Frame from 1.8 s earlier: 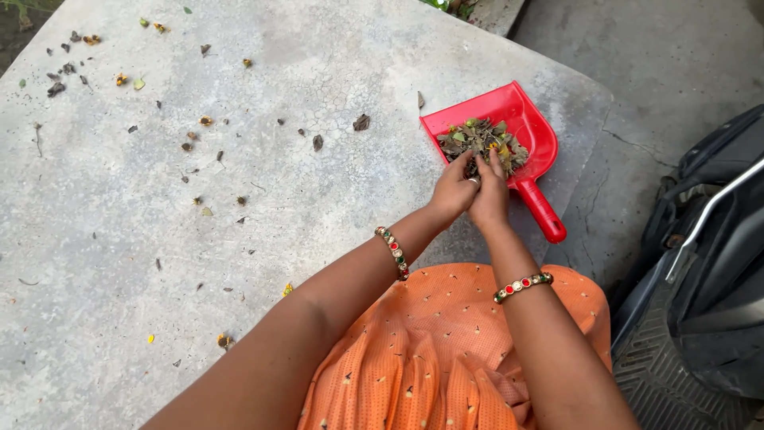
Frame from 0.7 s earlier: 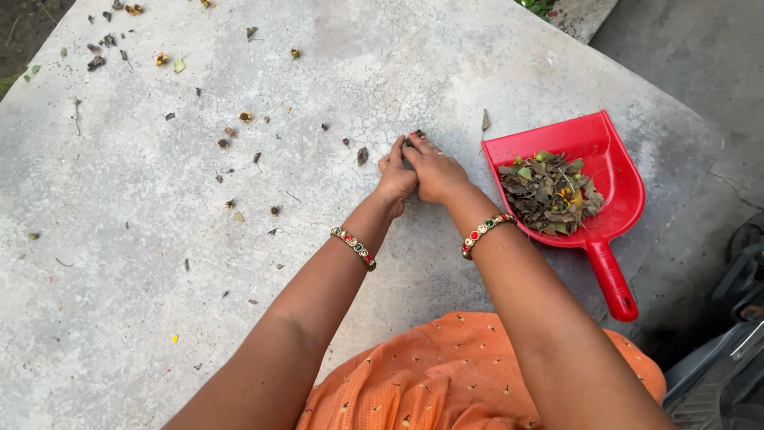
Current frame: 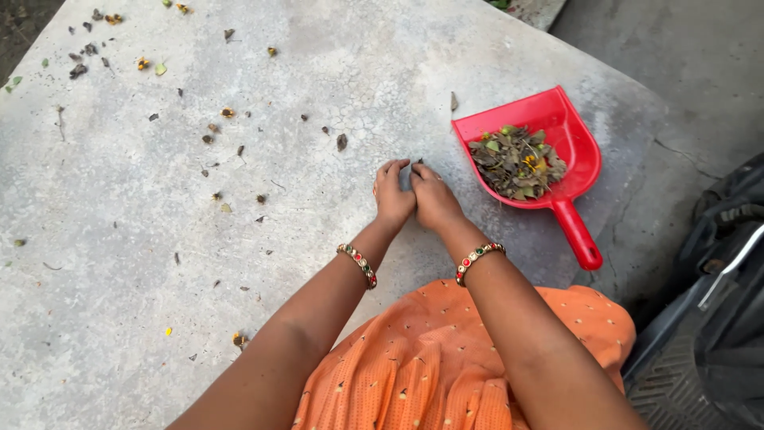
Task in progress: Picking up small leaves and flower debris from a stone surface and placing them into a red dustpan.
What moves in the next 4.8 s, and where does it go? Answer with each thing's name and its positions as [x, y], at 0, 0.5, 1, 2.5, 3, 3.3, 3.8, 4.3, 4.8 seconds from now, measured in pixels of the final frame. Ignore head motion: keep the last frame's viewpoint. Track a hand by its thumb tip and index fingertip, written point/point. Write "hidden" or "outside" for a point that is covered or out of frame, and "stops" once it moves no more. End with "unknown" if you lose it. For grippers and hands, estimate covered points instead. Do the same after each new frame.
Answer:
left hand: [413, 183]/[408, 162] [482, 188]/[488, 150] [497, 199]/[495, 169] [339, 166]/[328, 151] [337, 162]/[331, 150] [350, 158]/[346, 146] [415, 202]/[416, 188] [476, 194]/[468, 174] [497, 193]/[483, 173]
right hand: [422, 195]/[412, 173] [485, 170]/[488, 154] [481, 206]/[509, 171] [361, 182]/[335, 149] [361, 194]/[348, 151] [372, 207]/[378, 157] [415, 227]/[422, 191] [483, 174]/[480, 164] [497, 170]/[499, 162]

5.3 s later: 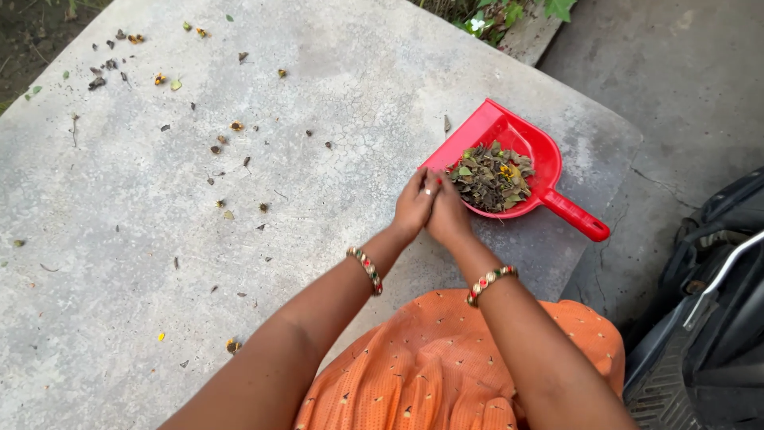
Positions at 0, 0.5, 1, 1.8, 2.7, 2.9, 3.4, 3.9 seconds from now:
pointed gray-green leaf: [446, 123] [446, 123] [445, 124] [411, 137] stops
left hand: [435, 181]/[425, 167] [446, 138]/[441, 134] [442, 130]/[434, 125] [479, 181]/[475, 169] [357, 187]/[341, 170] [338, 175]/[324, 158] [322, 157]/[302, 142] [332, 160]/[313, 143]
right hand: [420, 193]/[428, 168] [434, 158]/[453, 127] [428, 159]/[444, 128] [454, 200]/[478, 173] [372, 230]/[361, 188] [362, 209]/[346, 169] [329, 163]/[317, 147] [373, 189]/[366, 186]

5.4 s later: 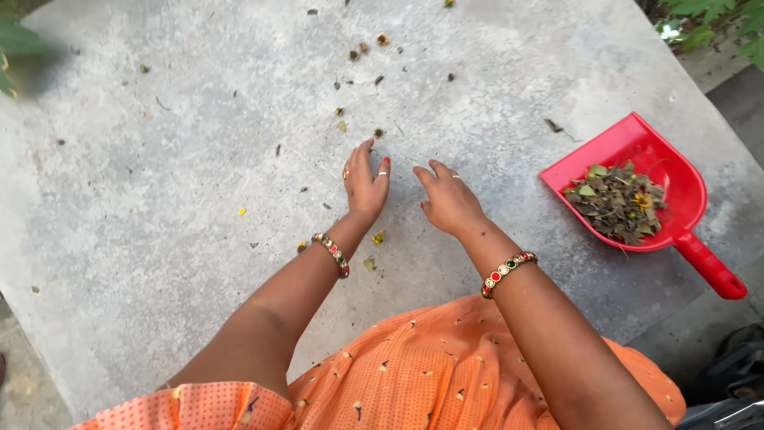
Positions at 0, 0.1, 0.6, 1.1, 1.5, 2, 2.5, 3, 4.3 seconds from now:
left hand: [387, 161]/[371, 140] [390, 158]/[372, 137] [396, 162]/[371, 137] [390, 166]/[367, 137] [397, 168]/[375, 135] [402, 169]/[375, 139] [566, 208]/[567, 196] [612, 219]/[606, 190] [393, 166]/[371, 142]
right hand: [425, 206]/[417, 168] [422, 205]/[413, 167] [409, 175]/[395, 146] [390, 166]/[378, 151] [400, 175]/[401, 170] [463, 192]/[457, 191] [561, 209]/[561, 203] [619, 212]/[613, 201] [407, 164]/[391, 131]

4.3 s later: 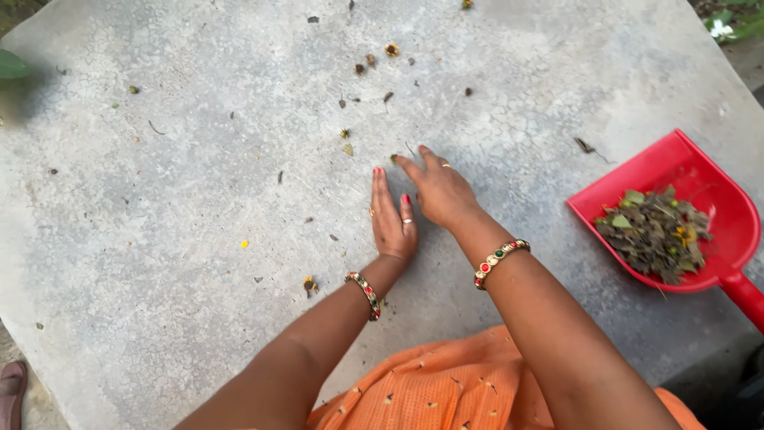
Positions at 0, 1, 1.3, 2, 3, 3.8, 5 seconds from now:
left hand: [405, 197]/[380, 171] [483, 223]/[479, 194] [623, 242]/[621, 220] [596, 203]/[589, 171] [556, 165]/[559, 145] [665, 252]/[659, 216] [468, 151]/[441, 124]
right hand: [420, 194]/[403, 159] [535, 239]/[531, 228] [613, 238]/[614, 227] [603, 205]/[615, 184] [553, 196]/[590, 151] [694, 242]/[706, 235] [460, 153]/[465, 103]

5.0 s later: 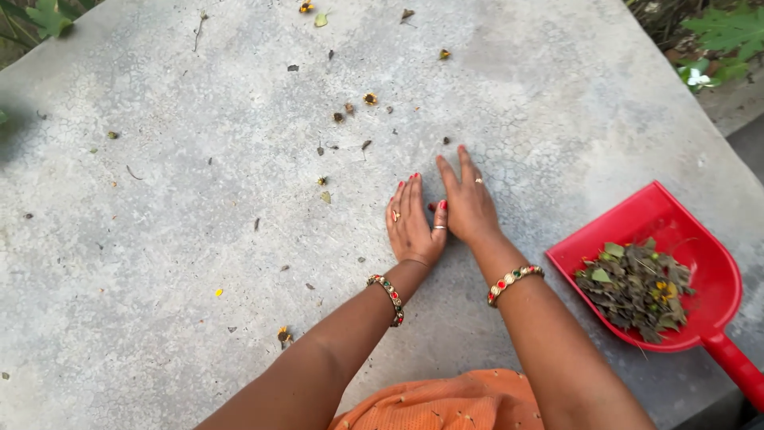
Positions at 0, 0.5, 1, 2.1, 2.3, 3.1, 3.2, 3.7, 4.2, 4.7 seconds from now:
small dark flower bud: [446, 140] [437, 159] hidden hidden hidden hidden hidden hidden hidden hidden
left hand: [442, 204]/[416, 176] [438, 202]/[418, 174] [450, 207]/[434, 183] [540, 297]/[540, 261] [481, 274]/[468, 240] [492, 310]/[448, 258] [495, 313]/[450, 260] [494, 310]/[453, 261] [489, 311]/[454, 263] [472, 274]/[436, 255]
right hand: [436, 202]/[440, 155] [438, 197]/[436, 164] [467, 260]/[462, 233] [534, 317]/[551, 283] [481, 316]/[493, 278] [510, 317]/[503, 288] [510, 318]/[505, 289] [516, 321]/[510, 291] [528, 325]/[514, 290] [521, 325]/[511, 294]

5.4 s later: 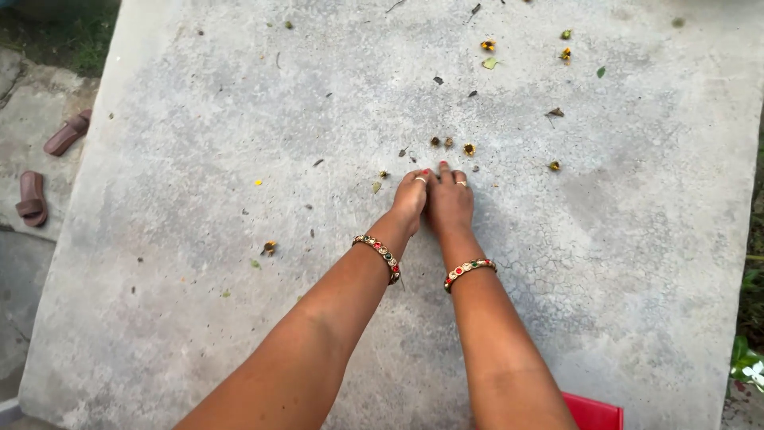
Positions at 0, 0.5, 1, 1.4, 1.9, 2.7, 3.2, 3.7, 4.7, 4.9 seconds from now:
red dustpan: [587, 418] [587, 418] [587, 418] [587, 418] outside outside [408, 237] [332, 117] [328, 110] [328, 110]
left hand: [425, 173]/[429, 170] [446, 237]/[453, 233] [538, 421]/[548, 414] outside outside/[482, 417] [391, 397]/[391, 361] [380, 282]/[375, 256] [326, 155]/[303, 142] [418, 170]/[422, 162] [417, 171]/[423, 163]
right hand: [434, 189]/[430, 172] [454, 237]/[454, 232] [537, 400]/[545, 395] outside/[555, 425] outside outside [422, 294]/[424, 270] [335, 168]/[339, 143] [430, 172]/[429, 158] [425, 169]/[424, 161]

